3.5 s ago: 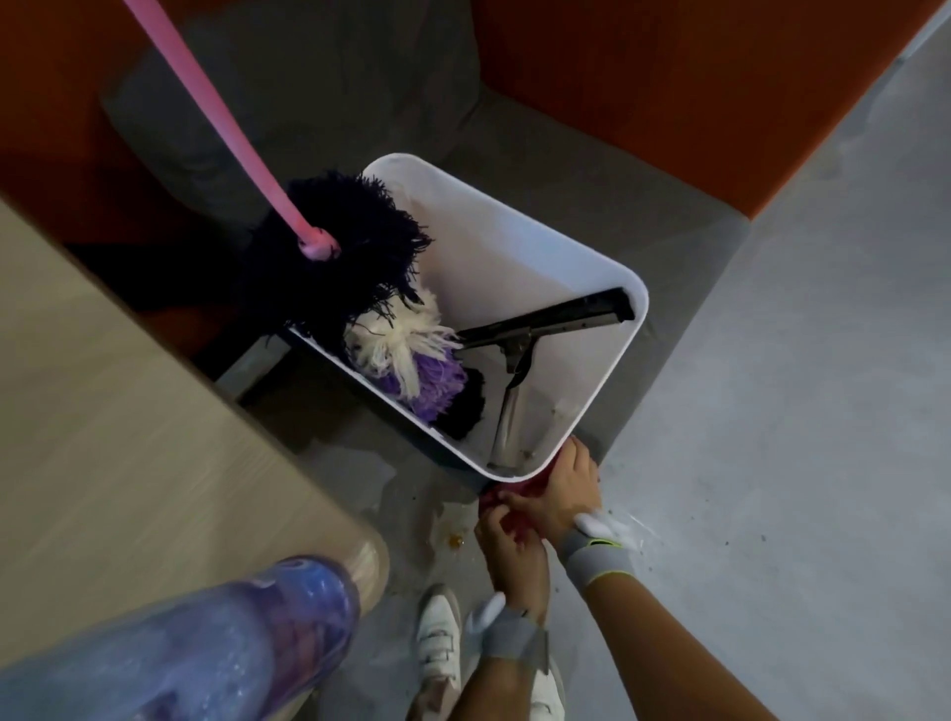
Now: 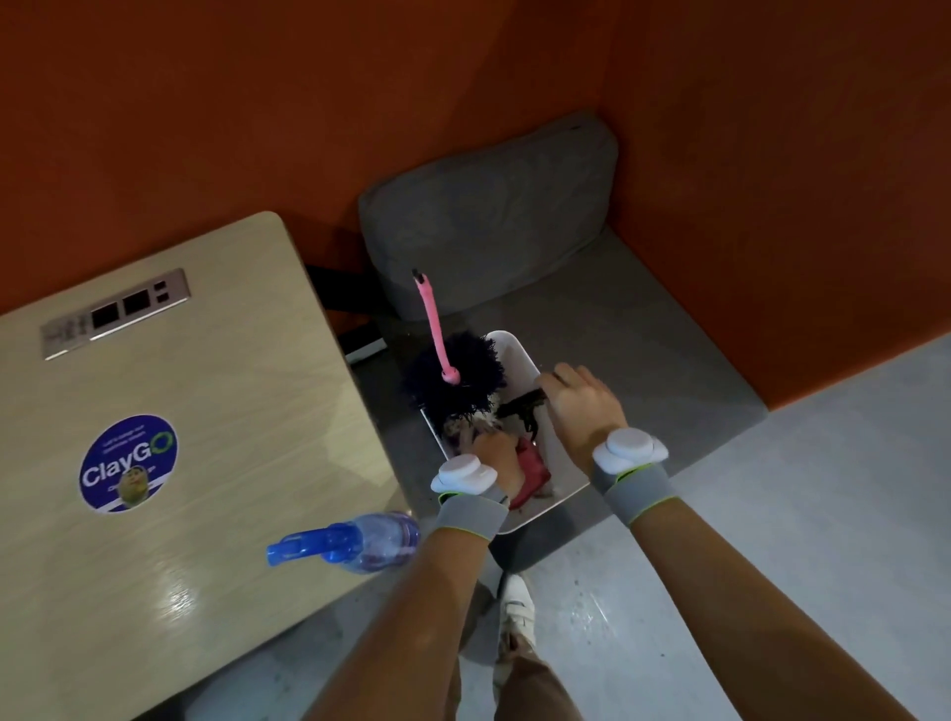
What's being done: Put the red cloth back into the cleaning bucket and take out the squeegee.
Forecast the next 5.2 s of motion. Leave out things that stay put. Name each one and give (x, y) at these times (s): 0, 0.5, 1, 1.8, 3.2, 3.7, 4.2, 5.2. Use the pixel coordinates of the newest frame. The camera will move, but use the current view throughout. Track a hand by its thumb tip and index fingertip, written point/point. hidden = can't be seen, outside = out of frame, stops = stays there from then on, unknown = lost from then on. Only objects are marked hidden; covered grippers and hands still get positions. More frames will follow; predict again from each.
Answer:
red cloth: (529, 468) hidden hidden (513, 498) stops
metal squeegee: (523, 407) (517, 386) (520, 387) (501, 399) (512, 375) (510, 381) (512, 363) (456, 202)
spray bottle with blue trigger: (364, 543) (364, 543) (364, 543) (378, 537) (326, 487) stops
right hand: (563, 413)/(548, 394) (510, 361)/(492, 344) (504, 361)/(503, 331) (489, 367)/(487, 353) (518, 356)/(527, 362) (513, 365)/(518, 372) (515, 354)/(521, 363) (489, 219)/(475, 224)

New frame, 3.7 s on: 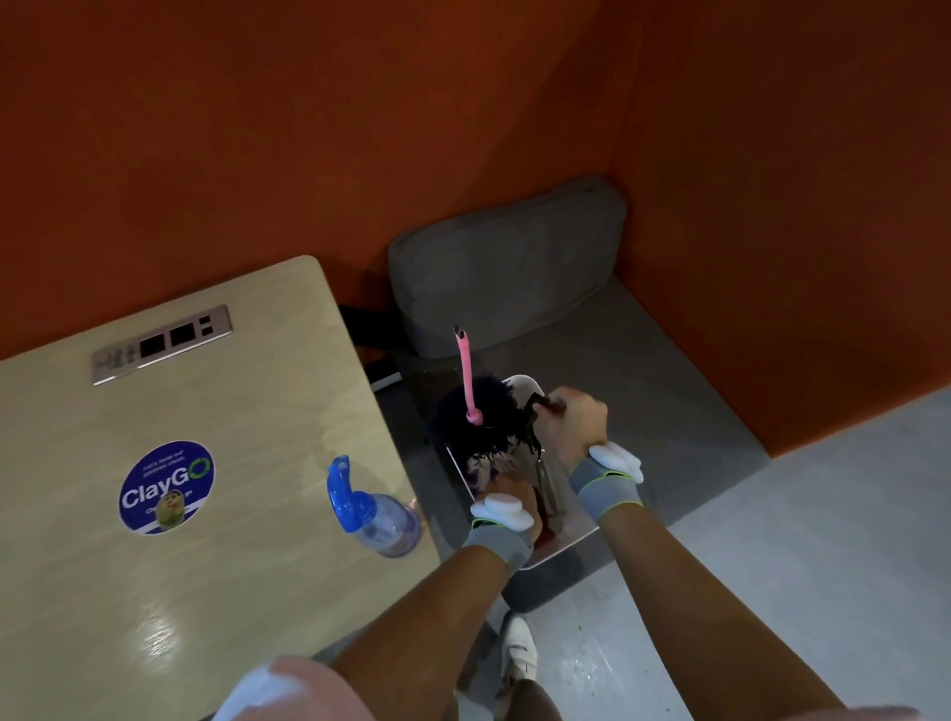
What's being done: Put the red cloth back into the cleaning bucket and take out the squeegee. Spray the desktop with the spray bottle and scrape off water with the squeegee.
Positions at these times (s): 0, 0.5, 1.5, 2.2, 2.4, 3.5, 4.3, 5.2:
metal squeegee: (532, 421) (537, 404) (504, 271) (63, 414) (113, 448) (70, 546) (83, 478) (64, 469)
spray bottle with blue trigger: (377, 520) (377, 520) (377, 520) (377, 520) (377, 520) (299, 501) (173, 384) (255, 388)
right hand: (537, 407)/(542, 413) (542, 398)/(547, 405) (538, 287)/(523, 289) (150, 437)/(186, 382) (248, 476)/(294, 424) (171, 464)/(199, 473) (99, 395)/(132, 387) (147, 390)/(178, 376)

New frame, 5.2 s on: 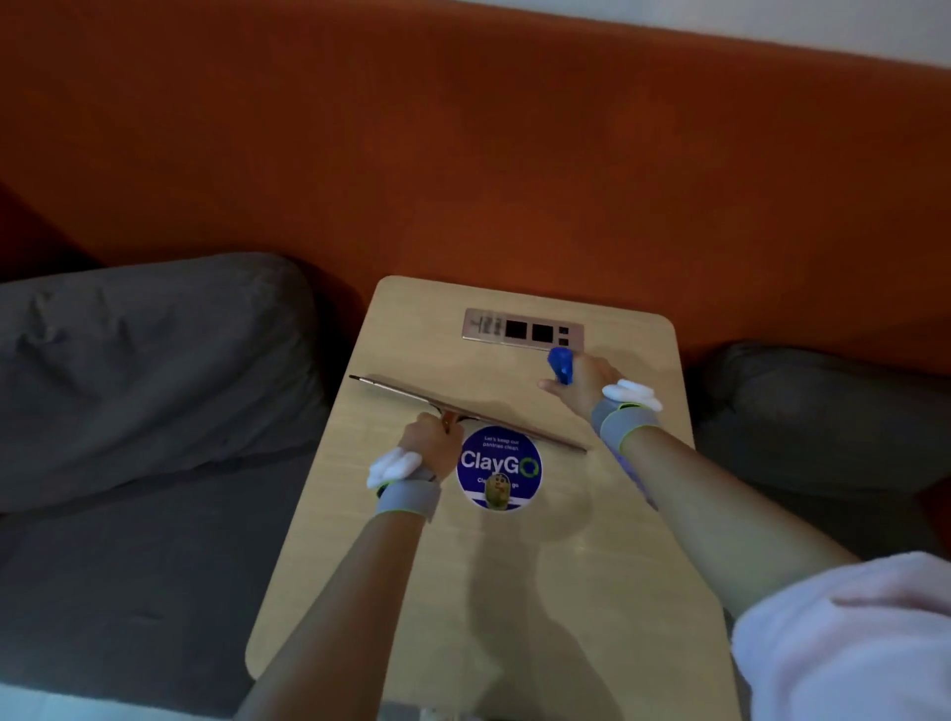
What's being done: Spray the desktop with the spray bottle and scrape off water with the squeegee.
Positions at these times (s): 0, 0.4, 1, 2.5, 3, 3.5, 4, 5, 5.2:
metal squeegee: (452, 412) (459, 428) (433, 474) (450, 568) (310, 554) (279, 528) (342, 496) (398, 447) (399, 456)
spray bottle with blue trigger: (606, 428) (612, 543) (621, 667) outside outside outside (490, 623) (505, 429) (508, 444)
left hand: (454, 423)/(432, 433) (465, 444)/(444, 452) (436, 504)/(416, 510) (454, 602)/(428, 607) (308, 590)/(292, 602) (272, 557)/(259, 570) (340, 531)/(328, 540) (397, 488)/(386, 493) (399, 491)/(386, 499)
right hand: (537, 384)/(564, 386) (550, 460)/(575, 473) (563, 556)/(592, 574) (567, 697)/outside (401, 669)/(441, 698) (339, 643)/(382, 651) (411, 518)/(451, 537) (422, 381)/(451, 385) (425, 381)/(456, 393)

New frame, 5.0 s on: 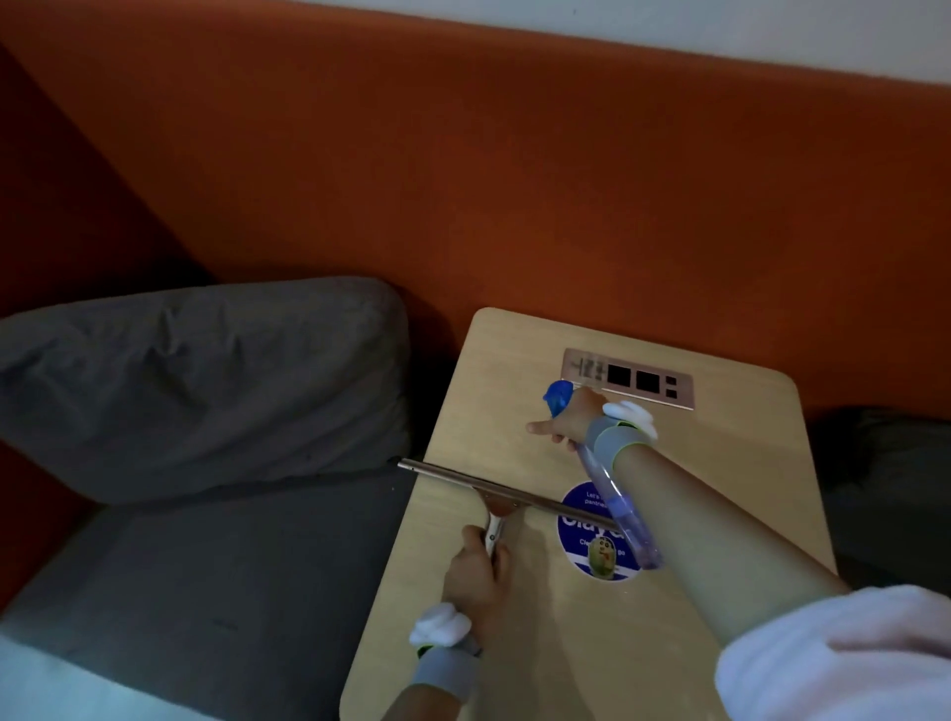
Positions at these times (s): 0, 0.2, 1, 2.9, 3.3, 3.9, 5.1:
metal squeegee: (502, 497) (505, 507) (600, 630) hidden hidden hidden (605, 567)
spray bottle with blue trigger: (606, 483) (611, 500) outside hidden hidden outside outside
left hand: (501, 541)/(488, 545) (505, 546)/(490, 553) (587, 680)/(571, 677) unknown
right hand: (527, 426)/(558, 434) (533, 428)/(564, 444) outside unknown

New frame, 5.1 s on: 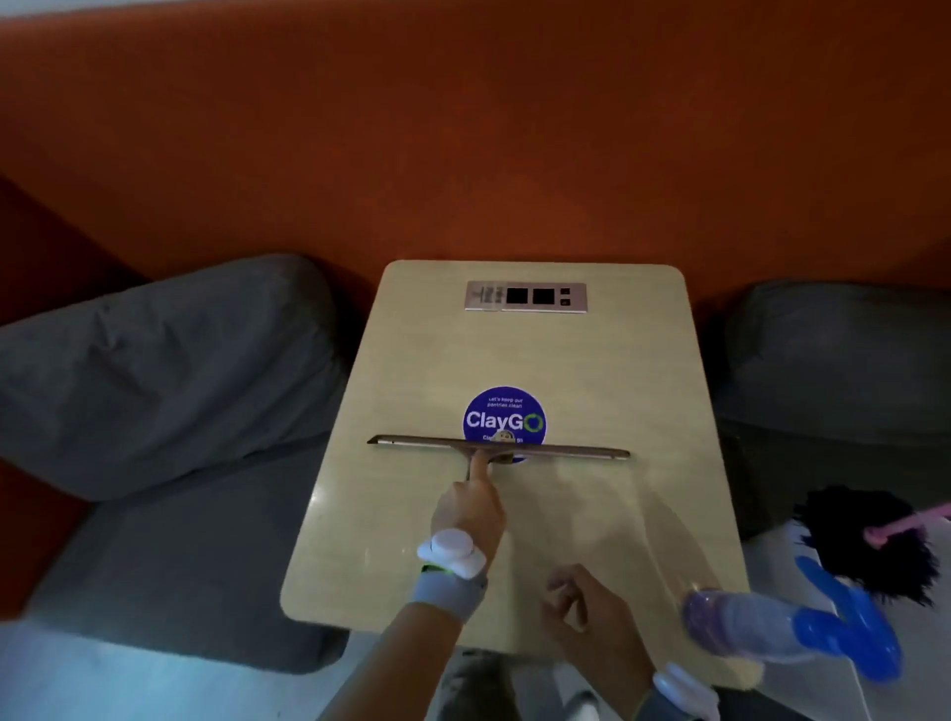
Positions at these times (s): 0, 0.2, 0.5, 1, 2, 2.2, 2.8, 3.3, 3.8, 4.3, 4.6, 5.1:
metal squeegee: (487, 449) (480, 529) (491, 421) (503, 355) (618, 408) (626, 389) (592, 603) (566, 720) (450, 478) (399, 564) (379, 654) outside
spray bottle with blue trigger: (773, 627) (773, 627) (773, 627) (766, 604) (810, 686) (803, 662) outside outside outside outside outside outside
left hand: (484, 482)/(489, 445) (482, 574)/(487, 519) (495, 456)/(495, 419) (505, 387)/(501, 364) (622, 425)/(613, 410) (634, 417)/(620, 390) (597, 669)/(586, 609) outside (450, 495)/(450, 475) (400, 606)/(398, 575) (394, 696)/(378, 665) outside
right hand: (542, 616)/(545, 584) (560, 667)/(569, 661) unknown

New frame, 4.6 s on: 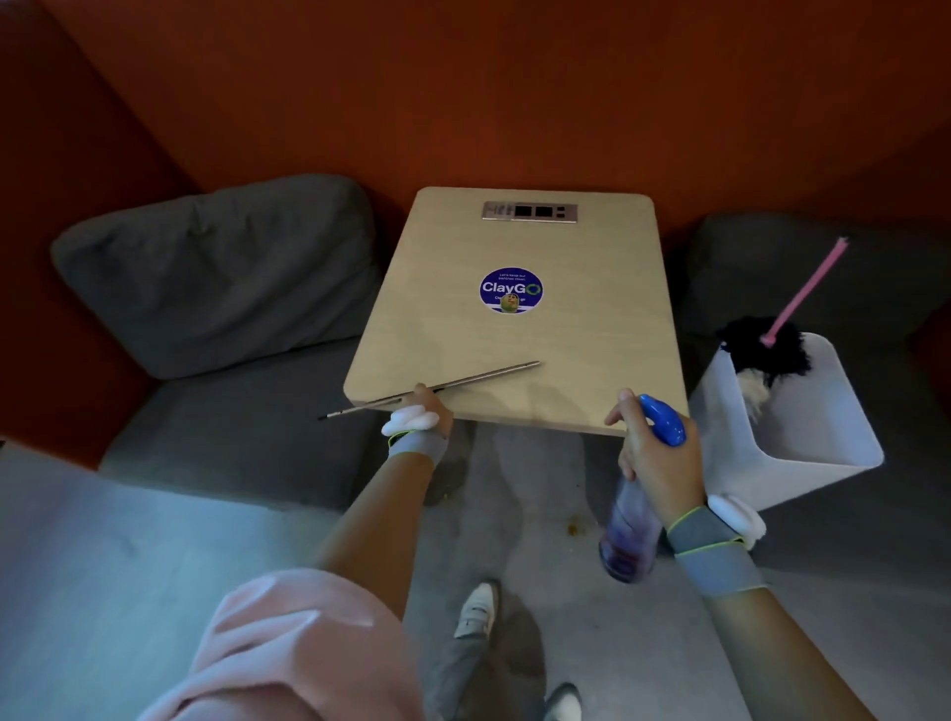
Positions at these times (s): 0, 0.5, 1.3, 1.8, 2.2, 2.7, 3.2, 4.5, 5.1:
metal squeegee: (425, 391) (563, 476) (551, 389) (531, 515) (596, 405) (595, 412) (479, 405) (415, 487) (503, 355)
spray bottle with blue trigger: (636, 502) (744, 583) (750, 574) (744, 580) (751, 592) (728, 582) (569, 539) (520, 544) (653, 517)
left hand: (435, 413)/(422, 404) (570, 502)/(565, 522) (548, 410)/(543, 425) (545, 506)/(533, 492) (590, 432)/(583, 408) (580, 431)/(591, 415) (447, 430)/(476, 415) (419, 506)/(424, 482) (495, 366)/(500, 344)
right hand: (621, 391)/(614, 431) (729, 453)/(710, 491) (742, 447)/(723, 483) (732, 452)/(713, 486) (742, 461)/(725, 496) (715, 453)/(700, 487) (569, 419)/(552, 457) (508, 423)/(499, 464) (628, 395)/(620, 438)

